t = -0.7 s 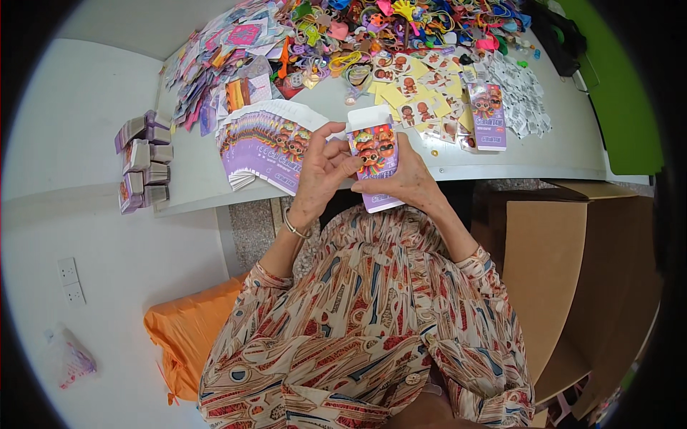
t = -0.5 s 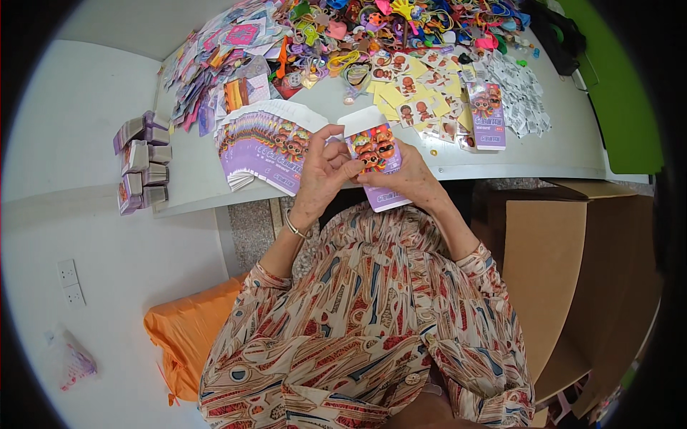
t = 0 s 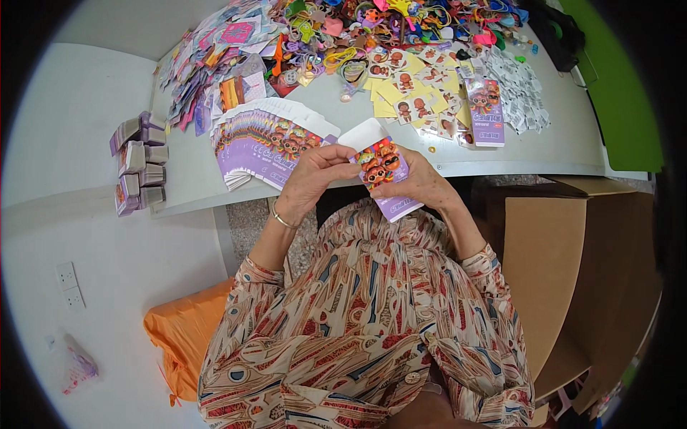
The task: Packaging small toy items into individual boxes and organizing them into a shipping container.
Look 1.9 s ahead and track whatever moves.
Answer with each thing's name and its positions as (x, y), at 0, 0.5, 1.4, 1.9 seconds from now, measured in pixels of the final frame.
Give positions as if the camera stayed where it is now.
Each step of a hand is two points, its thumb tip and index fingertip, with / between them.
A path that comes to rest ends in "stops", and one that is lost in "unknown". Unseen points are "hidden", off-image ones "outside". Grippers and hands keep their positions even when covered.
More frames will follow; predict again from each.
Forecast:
small purple toy box with cartoon dolls: (385, 176) (395, 186) stops
left hand: (353, 168)/(357, 147) (370, 191)/(380, 143) (370, 164)/(374, 158) (363, 165)/(365, 152)
right hand: (374, 195)/(370, 161) (383, 206)/(372, 166) stops

